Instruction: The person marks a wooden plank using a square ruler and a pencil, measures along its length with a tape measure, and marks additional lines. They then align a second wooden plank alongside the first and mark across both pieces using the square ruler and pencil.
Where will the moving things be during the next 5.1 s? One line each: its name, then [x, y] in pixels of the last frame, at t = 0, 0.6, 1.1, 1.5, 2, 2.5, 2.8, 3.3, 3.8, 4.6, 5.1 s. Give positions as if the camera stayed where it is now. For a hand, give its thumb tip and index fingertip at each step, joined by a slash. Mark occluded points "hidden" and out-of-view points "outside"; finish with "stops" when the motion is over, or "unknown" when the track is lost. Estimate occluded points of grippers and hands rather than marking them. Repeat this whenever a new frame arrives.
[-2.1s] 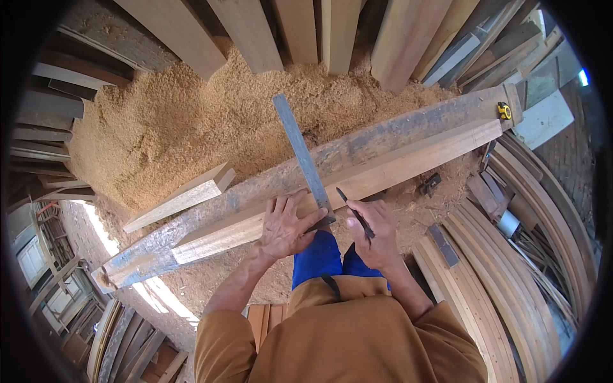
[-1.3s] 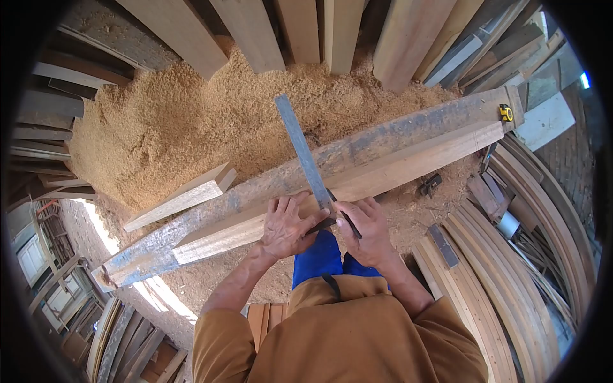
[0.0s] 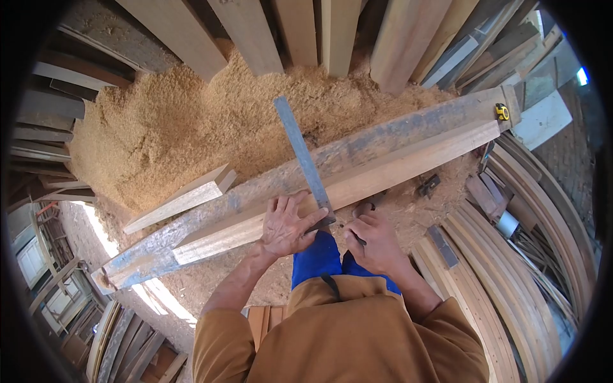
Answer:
metal try square: [304, 160] [440, 156] [535, 136] [494, 105] [490, 97] [486, 95] [475, 89] stops
black pencil: [357, 237] [424, 207] [511, 170] hidden hidden hidden hidden hidden hidden hidden hidden
left hand: [312, 234]/[325, 211] [319, 221]/[296, 185] [312, 214]/[300, 190] [312, 214]/[301, 193] [309, 213]/[296, 192] [316, 212]/[299, 196] [314, 212]/[299, 192] stops
right hand: [348, 233]/[348, 226] [431, 194]/[418, 197] [518, 158]/[513, 157] [496, 133]/[493, 135] [496, 134]/[495, 133] [494, 112]/[506, 114] [492, 109]/[500, 106] [489, 112]/[499, 107] [488, 114]/[500, 109] [487, 113]/[499, 110] [491, 114]/[502, 118]

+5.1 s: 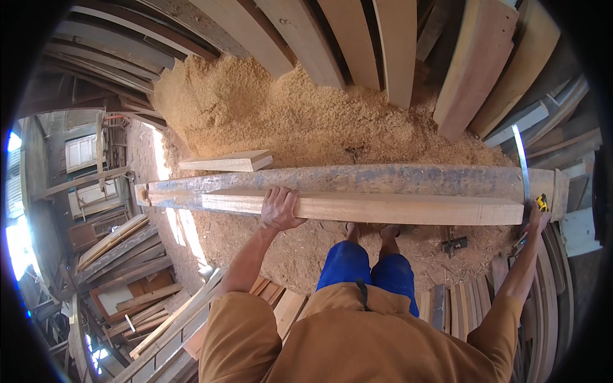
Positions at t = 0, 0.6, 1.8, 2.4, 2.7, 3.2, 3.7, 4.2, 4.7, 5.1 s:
yellow tape measure: [542, 203] [543, 228] [292, 258] [277, 252] [281, 252] [304, 232] [308, 226] stops
left hand: [303, 214]/[297, 193] [306, 215]/[296, 192] [286, 254]/[291, 250] [269, 248]/[269, 246] [272, 252]/[262, 249] [204, 204]/[202, 203] [213, 203]/[211, 199] stops
right hand: [535, 199]/[545, 208] [538, 223]/[537, 224] [278, 273]/[293, 250] [264, 259]/[275, 245] [268, 258]/[275, 246] [326, 225]/[340, 220] [328, 218]/[342, 212] stops

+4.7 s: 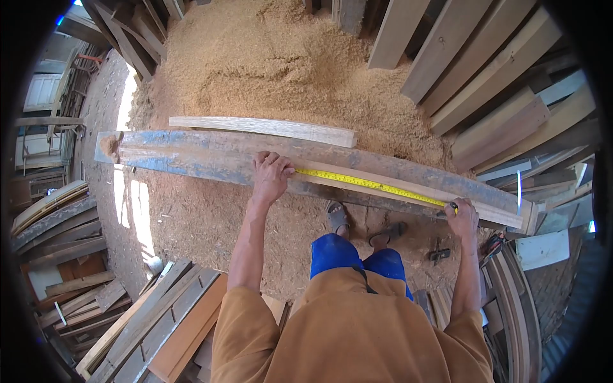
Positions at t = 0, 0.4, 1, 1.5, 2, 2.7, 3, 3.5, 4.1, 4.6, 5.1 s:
yellow tape measure: [454, 207] [453, 207] [453, 208] [452, 207] [462, 210] [463, 210] [462, 211] [460, 210] [471, 211] stops
left hand: [291, 170]/[289, 167] [290, 169]/[290, 167] [289, 169]/[289, 167] [288, 169]/[289, 167] [285, 169]/[286, 167] stops
right hand: [448, 207]/[454, 204] [447, 208]/[453, 205] [447, 208]/[453, 205] [447, 208]/[453, 204] [452, 210]/[461, 205] [456, 210]/[464, 205] [456, 211]/[464, 205] [455, 211]/[463, 204] [467, 209]/[474, 204] stops

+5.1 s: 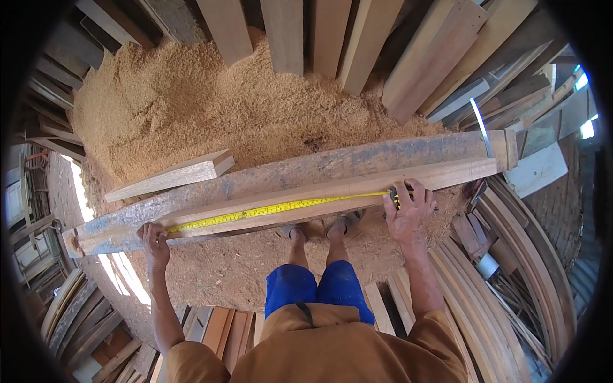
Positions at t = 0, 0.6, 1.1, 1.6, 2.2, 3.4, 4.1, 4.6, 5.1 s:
yellow tape measure: [395, 196] [395, 197] [395, 196] [395, 195] [377, 231] [435, 189] stops
left hand: [162, 232]/[161, 231] [162, 231]/[161, 230] [162, 231]/[161, 230] [162, 231]/[161, 231] [223, 244]/[222, 243] [303, 204]/[303, 202] stops

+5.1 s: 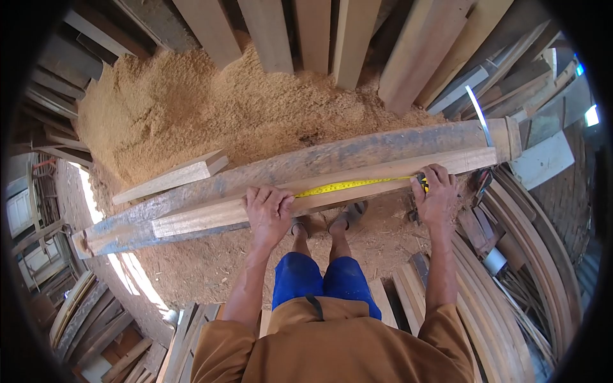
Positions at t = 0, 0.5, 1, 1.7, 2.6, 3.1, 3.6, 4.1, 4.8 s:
black pencil: hidden hidden hidden hidden hidden hidden [402, 244] [510, 153] [506, 174]
yellow tape measure: [421, 182] [423, 185] [423, 185] [422, 189] [423, 188] [422, 189] [418, 234] [505, 159] [500, 157]
left hand: [289, 198]/[289, 196] [290, 199]/[289, 196] [288, 199]/[288, 196] [289, 199]/[289, 196] [289, 199]/[289, 196] [291, 202]/[289, 193] [303, 210]/[292, 185] [307, 203]/[294, 182] [309, 203]/[292, 183]
right hand: [414, 180]/[424, 169] [415, 183]/[425, 172] [415, 184]/[424, 173] [415, 188]/[424, 176] [414, 186]/[424, 174] [414, 188]/[424, 176] [418, 229]/[413, 234] [504, 150]/[504, 162] [479, 163]/[483, 170]

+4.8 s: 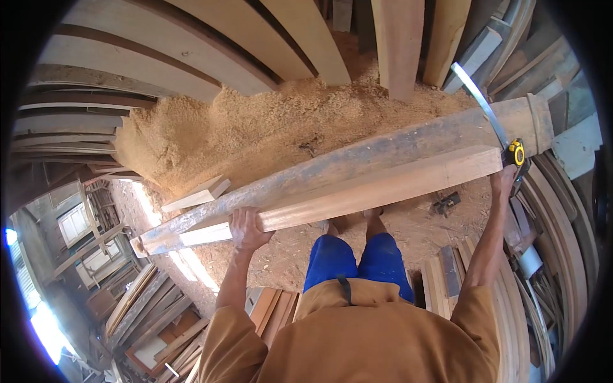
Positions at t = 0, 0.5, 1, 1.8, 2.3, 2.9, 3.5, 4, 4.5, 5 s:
metal try square: [487, 107] [508, 129] [309, 205] [272, 184] stops
black pencil: [523, 179] [510, 206] [353, 268] [295, 241] [296, 241] [296, 241] [296, 240] [296, 249] [288, 240] [284, 235]
left hand: [277, 224]/[258, 209] [275, 224]/[258, 210] [318, 270]/[329, 254] [272, 241]/[281, 227] stops
right hand: [495, 158]/[502, 166] [525, 186]/[526, 179] [349, 250]/[349, 246] [279, 232]/[282, 232] [282, 232]/[285, 233] [281, 233]/[284, 233] [282, 232]/[284, 232] [292, 253]/[306, 234] [284, 240]/[288, 230] [281, 236]/[282, 224]

